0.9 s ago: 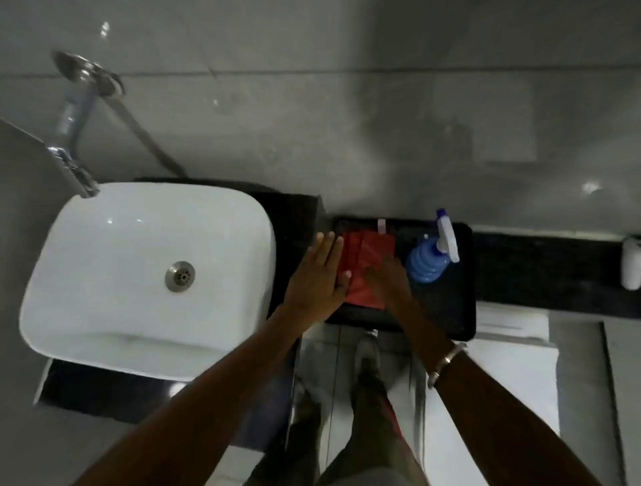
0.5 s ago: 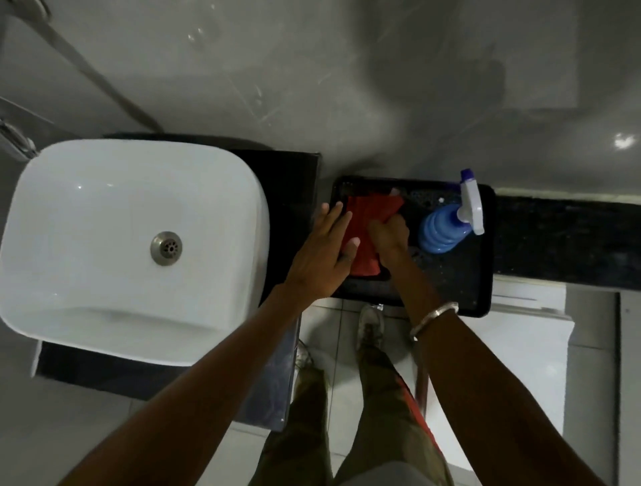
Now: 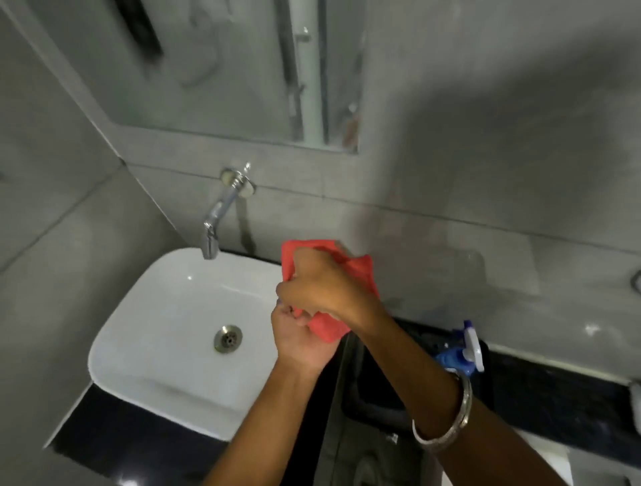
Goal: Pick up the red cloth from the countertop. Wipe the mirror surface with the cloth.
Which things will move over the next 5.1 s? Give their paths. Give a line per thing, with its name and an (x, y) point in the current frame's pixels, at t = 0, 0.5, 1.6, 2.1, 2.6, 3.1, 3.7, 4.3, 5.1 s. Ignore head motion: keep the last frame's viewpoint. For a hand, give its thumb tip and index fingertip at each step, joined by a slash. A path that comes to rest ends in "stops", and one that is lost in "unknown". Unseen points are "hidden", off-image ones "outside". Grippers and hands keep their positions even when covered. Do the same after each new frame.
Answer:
red cloth: (329, 283) outside hidden hidden hidden outside outside hidden outside
left hand: (309, 295)/(321, 292) outside unknown
right hand: (288, 289)/(295, 288) outside unknown

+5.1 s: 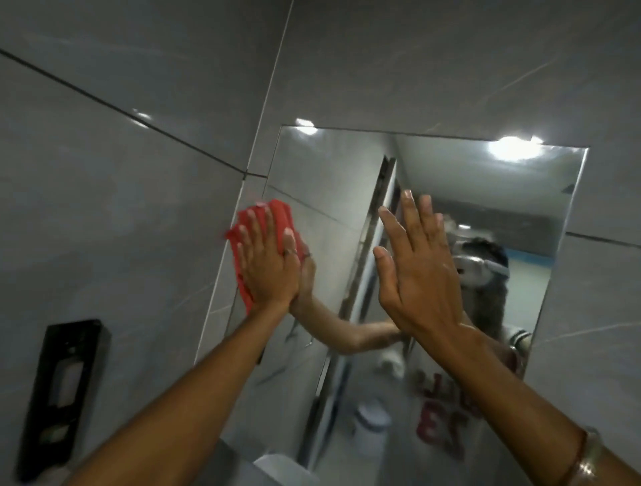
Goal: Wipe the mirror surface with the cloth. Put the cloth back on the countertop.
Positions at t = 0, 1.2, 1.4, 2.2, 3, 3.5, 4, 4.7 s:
red cloth: (262, 248) outside outside (428, 288) (480, 321) (472, 233) outside outside
left hand: (282, 231)/(261, 207) outside/(440, 475) outside (468, 328)/(484, 281) (544, 351)/(534, 292) (540, 235)/(508, 184) outside outside
right hand: (379, 247)/(389, 205) (518, 473)/(516, 411) outside/(560, 424) (591, 370)/(587, 313) (626, 394)/(613, 337) (632, 401)/(631, 343) outside/(592, 472) outside

